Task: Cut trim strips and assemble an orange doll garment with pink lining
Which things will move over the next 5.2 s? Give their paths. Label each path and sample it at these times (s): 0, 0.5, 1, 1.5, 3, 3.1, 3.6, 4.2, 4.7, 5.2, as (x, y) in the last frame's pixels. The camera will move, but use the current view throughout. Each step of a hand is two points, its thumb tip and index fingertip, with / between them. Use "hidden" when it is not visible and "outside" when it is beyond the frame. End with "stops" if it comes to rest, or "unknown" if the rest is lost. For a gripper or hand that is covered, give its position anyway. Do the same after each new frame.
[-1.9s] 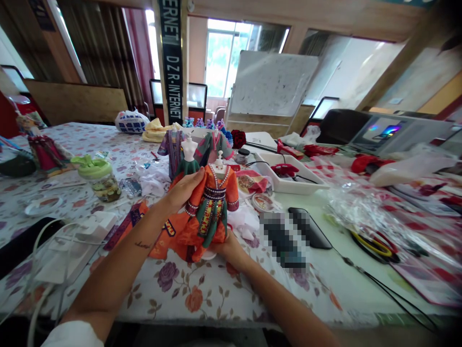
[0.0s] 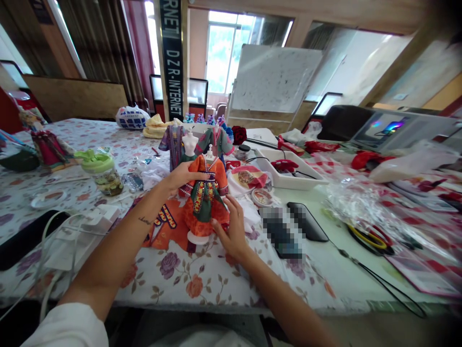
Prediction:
orange and green doll dress on mannequin: (206, 195) (202, 189) (207, 188) (207, 191) (206, 199) (207, 198) (207, 198) (207, 199) (201, 194) (202, 180)
left hand: (211, 177)/(211, 169) (204, 175)/(205, 163) (210, 169)/(210, 157) (211, 175)/(210, 162) (211, 187)/(211, 163) (211, 188)/(212, 164) (211, 185)/(212, 166) (210, 187)/(213, 167) (203, 176)/(200, 159) (210, 163)/(205, 143)
right hand: (215, 220)/(221, 198) (220, 214)/(220, 205) (206, 233)/(205, 216) (203, 238)/(201, 221) (217, 183)/(211, 184) (217, 182)/(212, 184) (216, 186)/(212, 185) (218, 184)/(213, 191) (233, 197)/(230, 192) (198, 221)/(195, 208)

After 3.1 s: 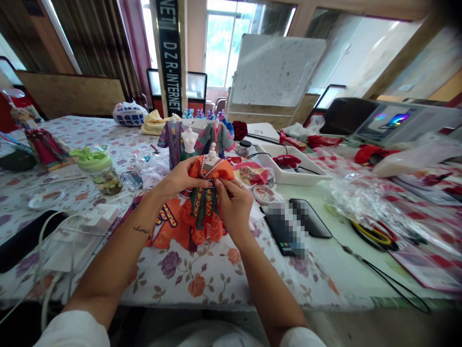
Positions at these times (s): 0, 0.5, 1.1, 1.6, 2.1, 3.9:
orange and green doll dress on mannequin: (208, 198) (208, 197) (208, 198) (202, 193) (202, 179) (223, 176)
left hand: (212, 187)/(212, 162) (211, 184)/(213, 163) (211, 186)/(213, 164) (203, 174)/(200, 157) (211, 160)/(205, 139) (201, 153)/(196, 153)
right hand: (218, 181)/(212, 183) (217, 184)/(213, 184) (220, 182)/(214, 189) (235, 195)/(231, 190) (199, 220)/(196, 207) unknown

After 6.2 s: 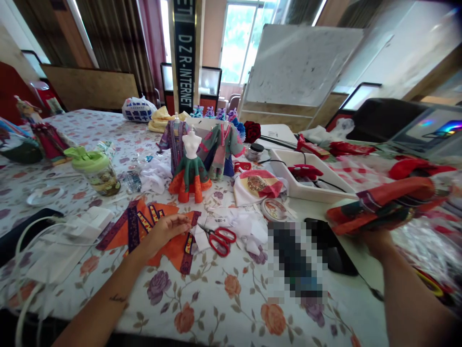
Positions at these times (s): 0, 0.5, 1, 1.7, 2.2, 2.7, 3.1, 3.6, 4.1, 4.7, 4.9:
orange and green doll dress on mannequin: (386, 204) (376, 211) (351, 227) stops
red-handled scissors: (218, 238) (218, 238) (218, 238) (223, 238) (212, 287) stops
bunch of white paper and fabric scraps: (247, 227) (247, 227) (247, 227) (247, 227) (227, 227) (250, 223) (238, 222) (253, 216) (225, 220) (233, 227) (236, 212)
left hand: (192, 225)/(191, 222) (188, 224)/(188, 221) (162, 206)/(161, 203) (181, 221)/(182, 218) (191, 247)/(191, 237) (173, 213)/(177, 214) (173, 215)/(179, 212) (178, 222)/(185, 216) (170, 216)/(174, 214) (191, 224)/(193, 201) (198, 201)/(214, 200)

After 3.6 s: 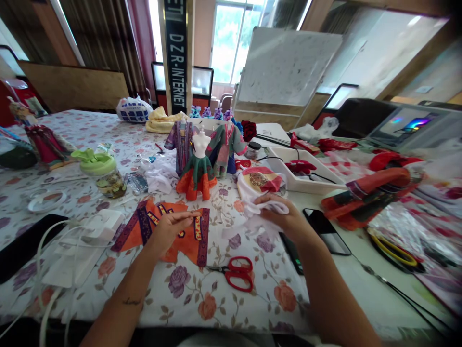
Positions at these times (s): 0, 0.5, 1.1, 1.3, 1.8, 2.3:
bunch of white paper and fabric scraps: (264, 208) (235, 215) (246, 220) (250, 206) (223, 213) (251, 233)
left hand: (194, 219)/(198, 213) (182, 214)/(186, 212) (209, 219)/(207, 198) (215, 197)/(226, 196) (222, 197)/(226, 200) (260, 248)/(250, 214)
right hand: (257, 210)/(253, 205) (225, 239)/(221, 215) (247, 211)/(244, 209) (255, 196)/(248, 197) (221, 221)/(218, 209) (248, 210)/(229, 218)

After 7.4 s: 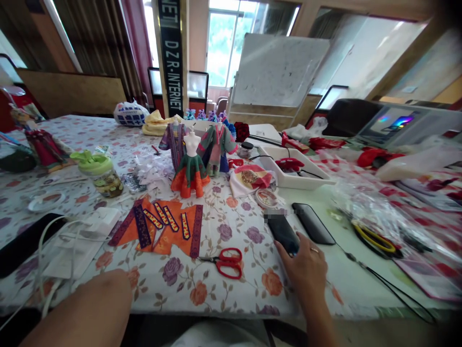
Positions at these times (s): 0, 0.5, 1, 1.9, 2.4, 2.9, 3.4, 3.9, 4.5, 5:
red-handled scissors: (225, 261) (225, 261) (225, 261) (251, 233) (238, 216) (248, 222) stops
flat orange doll garment with purple trim: (159, 226) (159, 226) (156, 224) (177, 225) (190, 230) (187, 230) (195, 228) (201, 229) (202, 228) (197, 227)
right hand: (276, 238)/(292, 230) (198, 235)/(197, 224) (196, 225)/(196, 226) (250, 234)/(251, 235) (233, 221)/(232, 221) (208, 218)/(209, 220) (214, 219)/(212, 204) (214, 224)/(218, 214) (226, 229)/(229, 230) (218, 222)/(215, 214)

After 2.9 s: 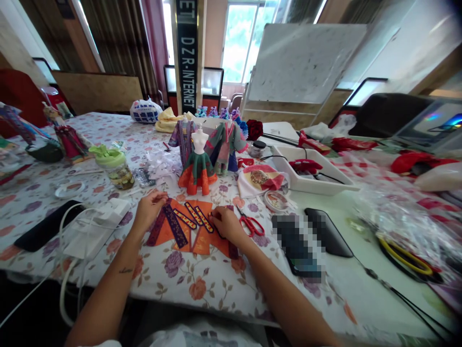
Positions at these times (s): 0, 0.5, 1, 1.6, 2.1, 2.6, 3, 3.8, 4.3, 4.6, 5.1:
flat orange doll garment with purple trim: (191, 227) (198, 226) (202, 227) (203, 226) (199, 225) (196, 223) (205, 225) stops
left hand: (168, 199)/(169, 195) (199, 207)/(200, 202) (221, 211)/(221, 202) (222, 206)/(224, 205) (176, 214)/(178, 202) (201, 204)/(200, 205) (185, 193)/(185, 197) (208, 207)/(206, 207) (154, 187)/(153, 183) (154, 187)/(151, 184) (187, 196)/(186, 189)
right hand: (214, 218)/(214, 219) (219, 219)/(218, 203) (219, 224)/(223, 213) (231, 230)/(235, 231) (224, 222)/(221, 214) (201, 236)/(198, 221) (201, 239)/(198, 223) (201, 238)/(197, 223) (201, 237)/(198, 224) (220, 225)/(215, 218) (286, 235)/(281, 226)

